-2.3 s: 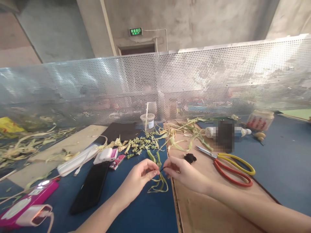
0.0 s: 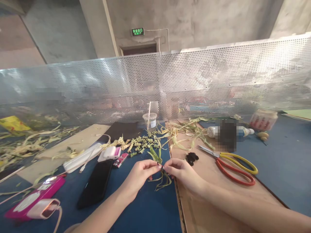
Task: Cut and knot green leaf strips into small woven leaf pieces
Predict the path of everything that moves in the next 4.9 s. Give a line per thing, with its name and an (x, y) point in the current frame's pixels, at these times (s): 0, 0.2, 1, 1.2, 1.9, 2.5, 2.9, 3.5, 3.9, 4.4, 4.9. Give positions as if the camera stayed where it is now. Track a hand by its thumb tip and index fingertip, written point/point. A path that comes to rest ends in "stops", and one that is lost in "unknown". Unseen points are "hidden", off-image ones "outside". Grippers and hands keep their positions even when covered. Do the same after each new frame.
left hand: (161, 166)/(162, 169) (161, 166)/(162, 168) (163, 168)/(164, 171) (162, 169)/(164, 172) (161, 172)/(166, 174) (160, 169)/(163, 171) (160, 168)/(162, 170) (160, 166)/(161, 168) (156, 162)/(157, 167) (155, 160)/(155, 165) (159, 163)/(158, 170)
right hand: (164, 168)/(164, 172) (164, 167)/(164, 172) (163, 171)/(160, 173) (164, 172)/(160, 175) (167, 174)/(162, 176) (164, 170)/(165, 173) (165, 170)/(165, 174) (167, 165)/(166, 171) (171, 164)/(170, 169) (176, 173)/(174, 176) (178, 176)/(177, 180)

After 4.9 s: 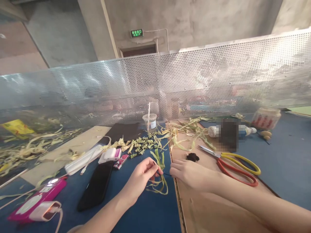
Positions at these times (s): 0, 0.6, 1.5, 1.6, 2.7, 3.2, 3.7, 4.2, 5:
knotted green leaf strip bundle with black tie: (160, 170) (162, 170) (162, 172) (162, 173) (164, 166) (169, 169) (164, 182) (168, 189) (170, 187)
left hand: (158, 165)/(157, 171) (158, 164)/(157, 170) (160, 165)/(158, 171) (160, 166)/(159, 173) (158, 166)/(157, 170) (157, 161)/(154, 164) (160, 168)/(158, 174) (165, 180)/(165, 182) (165, 176)/(166, 183)
right hand: (177, 177)/(177, 181) (167, 173)/(174, 182) (167, 172)/(172, 186) (166, 175)/(174, 187) (172, 164)/(175, 174) (176, 150)/(175, 158) (171, 167)/(175, 169) (172, 168)/(174, 173) (174, 172)/(174, 175)

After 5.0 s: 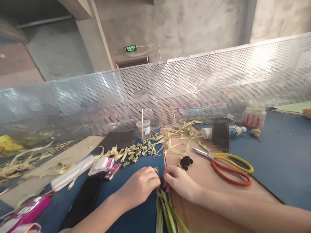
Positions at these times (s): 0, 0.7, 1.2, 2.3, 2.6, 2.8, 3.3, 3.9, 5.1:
knotted green leaf strip bundle with black tie: (163, 195) (163, 195) (163, 199) (162, 202) (162, 202) (163, 201) (164, 202) (164, 202) (167, 198)
left hand: (157, 184)/(158, 191) (156, 179)/(156, 181) (157, 180)/(158, 180) (158, 181)/(158, 183) (158, 182)/(157, 183) (157, 182)/(156, 184) (157, 182)/(155, 183) (156, 181)/(155, 181) (156, 184)/(158, 188)
right hand: (167, 179)/(166, 182) (162, 179)/(162, 186) (161, 179)/(158, 184) (158, 184)/(158, 188) (159, 186)/(161, 192) (161, 185)/(161, 192) (164, 187)/(162, 190) (164, 188)/(163, 189) (161, 184)/(162, 184)

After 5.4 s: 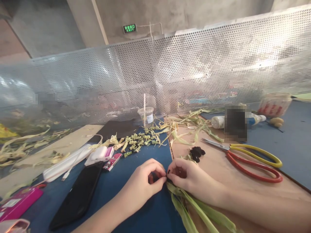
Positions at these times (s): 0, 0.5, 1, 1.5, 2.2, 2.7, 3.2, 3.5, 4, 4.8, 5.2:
knotted green leaf strip bundle with black tie: (178, 195) (177, 197) (177, 197) (177, 196) (176, 197) (177, 197) (177, 195) (177, 196) (178, 197) (179, 187) (178, 186)
left hand: (164, 179)/(165, 182) (164, 180)/(164, 184) (163, 180)/(164, 184) (163, 180)/(164, 184) (164, 178)/(165, 183) (167, 183)/(166, 184) (163, 179)/(164, 183) (161, 184)/(162, 186) (162, 177)/(160, 178) (167, 162)/(166, 163) (166, 161)/(168, 160)
right hand: (171, 177)/(170, 178) (171, 180)/(170, 180) (171, 180)/(168, 179) (171, 180)/(170, 178) (169, 182)/(170, 180) (169, 180)/(171, 181) (172, 179)/(173, 180) (175, 181)/(176, 181) (175, 176)/(178, 176) (171, 165)/(175, 172) (174, 173)/(179, 183)

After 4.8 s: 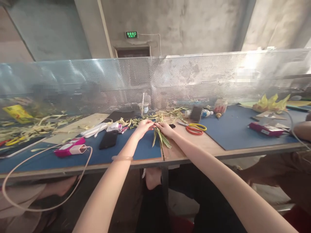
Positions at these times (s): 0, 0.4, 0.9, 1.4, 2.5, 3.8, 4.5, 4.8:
right hand: (155, 123)/(157, 129) (156, 125)/(158, 131) (159, 126)/(160, 128) (161, 124)/(162, 129) (156, 123)/(156, 125) (156, 122)/(157, 122) (157, 121)/(157, 125) (156, 122)/(155, 124)

